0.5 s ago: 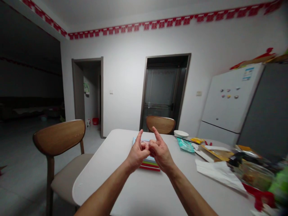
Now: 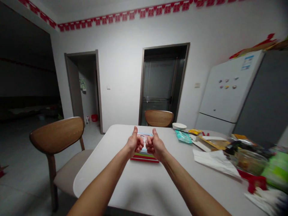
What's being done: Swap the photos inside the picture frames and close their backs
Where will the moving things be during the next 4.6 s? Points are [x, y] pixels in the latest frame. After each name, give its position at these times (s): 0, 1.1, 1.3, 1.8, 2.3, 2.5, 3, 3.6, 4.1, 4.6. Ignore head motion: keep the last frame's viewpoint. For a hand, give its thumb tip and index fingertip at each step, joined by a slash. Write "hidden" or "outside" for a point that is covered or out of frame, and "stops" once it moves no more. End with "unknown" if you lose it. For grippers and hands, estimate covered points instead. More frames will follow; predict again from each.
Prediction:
light blue picture frame: [144, 144] [156, 170] [150, 190] [149, 190] [148, 188] [148, 189] [147, 188] stops
brown backing board with stand: hidden [153, 170] [150, 190] [149, 189] [148, 188] [148, 188] [145, 186] stops
left hand: [135, 126]/[142, 143] [153, 196]/[157, 179] outside/[169, 210] [136, 198]/[134, 178] [131, 194]/[132, 178] stops
right hand: [152, 129]/[152, 143] [169, 163]/[167, 154] [167, 179]/[167, 166] [164, 188]/[160, 176] [160, 181]/[156, 180] [159, 180]/[156, 180] [149, 182]/[147, 180] [135, 180]/[135, 183] [142, 167]/[141, 168] [141, 167]/[140, 168]

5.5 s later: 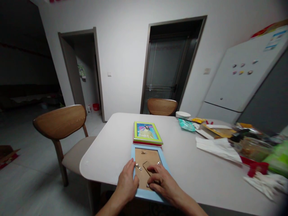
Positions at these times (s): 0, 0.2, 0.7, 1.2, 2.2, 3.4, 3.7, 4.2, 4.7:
light blue picture frame: [149, 170] [149, 170] [150, 171] [154, 174] [157, 172] stops
brown backing board with stand: [148, 169] [148, 168] [150, 170] [127, 159] [114, 166] stops
cream printed paper insert: hidden hidden hidden [154, 171] [154, 168] [126, 166] [126, 164] hidden hidden
left hand: [134, 177]/[135, 162] [134, 177]/[135, 162] [137, 175]/[136, 162] [117, 157]/[118, 160] [153, 192]/[147, 170] [129, 180]/[128, 168] [128, 175]/[126, 161] [128, 173]/[127, 159] [140, 168]/[136, 154]
right hand: [150, 185]/[148, 186] [152, 181]/[149, 176] [158, 176]/[153, 165] [158, 164]/[155, 158] [168, 161]/[168, 151] [170, 167]/[169, 160] [162, 167]/[158, 162] [152, 173]/[147, 166] [146, 167]/[143, 160]

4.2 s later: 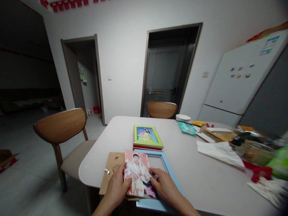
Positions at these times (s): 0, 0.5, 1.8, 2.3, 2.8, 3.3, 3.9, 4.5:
light blue picture frame: [156, 177] [156, 177] [155, 180] [154, 182] [153, 183] [153, 182] [152, 180] [152, 179]
pink portrait photo: [139, 173] [143, 170] hidden hidden hidden hidden hidden hidden
cream printed paper insert: hidden hidden [154, 173] [154, 177] [152, 178] stops
left hand: [128, 178]/[127, 164] [140, 173]/[136, 158] [138, 201]/[143, 189] outside/[150, 189] outside/[153, 190] outside/[152, 189] outside/[152, 194] outside/[152, 192]
right hand: [152, 178]/[148, 171] [146, 172]/[143, 164] [169, 176]/[164, 163] [170, 179]/[164, 168] [168, 179]/[162, 168] [166, 178]/[161, 169] [164, 179]/[161, 177] [165, 179]/[165, 183]

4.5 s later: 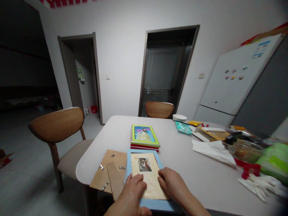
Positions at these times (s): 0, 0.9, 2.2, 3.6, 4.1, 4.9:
left hand: outside/[148, 189] outside/[148, 202] outside/[149, 201] outside/[149, 201] [149, 215]/[146, 188] outside/[148, 192]
right hand: [161, 177]/[161, 181] [155, 159]/[156, 157] [154, 152]/[152, 149] [154, 149]/[150, 148] [154, 158]/[150, 156] [153, 159]/[150, 156]

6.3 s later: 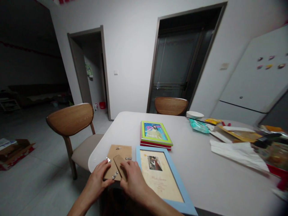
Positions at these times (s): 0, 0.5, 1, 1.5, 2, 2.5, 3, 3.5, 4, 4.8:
light blue picture frame: [159, 175] [159, 175] [155, 173] [156, 174] [157, 172] [156, 171] [155, 172] [156, 173] [158, 176] [170, 169]
brown backing board with stand: [118, 162] [158, 178] [154, 173] [155, 172] [155, 172] [155, 172] [155, 172] [155, 172] [155, 172] [171, 170]
left hand: [111, 177]/[112, 165] [156, 205]/[152, 181] [155, 213]/[152, 190] [154, 209]/[150, 194] [152, 204]/[150, 192] [152, 206]/[150, 191] [152, 207]/[149, 190] [152, 208]/[150, 188] [152, 210]/[151, 188] [171, 205]/[171, 195]
right hand: [125, 180]/[121, 165] [181, 200]/[167, 185] [167, 187]/[161, 179] [168, 171]/[164, 172] [163, 196]/[155, 190] [154, 180]/[149, 177] [145, 170]/[142, 174] [150, 151]/[151, 154] [151, 151]/[152, 153] [183, 161]/[177, 158]

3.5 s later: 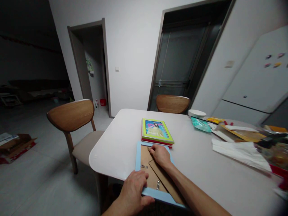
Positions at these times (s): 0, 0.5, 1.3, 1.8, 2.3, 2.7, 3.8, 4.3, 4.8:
light blue picture frame: [156, 170] [158, 173] [170, 167] [203, 155] [210, 156] [214, 156] [206, 159] stops
lime green picture frame: [157, 130] [157, 130] [157, 130] [157, 130] [157, 130] [159, 126] [176, 171] [160, 170] [157, 170]
brown backing board with stand: [153, 169] [153, 169] [173, 167] hidden hidden hidden hidden hidden hidden
pink portrait photo: hidden hidden hidden [203, 155] [210, 154] [220, 156] [206, 157] stops
left hand: [151, 204]/[150, 184] [152, 206]/[151, 185] [171, 202]/[172, 192] [204, 170]/[192, 152] [195, 170]/[191, 160] [165, 141]/[161, 132] [168, 164]/[162, 148] [140, 169]/[138, 153] [140, 173]/[137, 154]
right hand: [151, 148]/[151, 151] [151, 148]/[152, 150] [184, 158]/[178, 156] [219, 164]/[217, 156] unknown

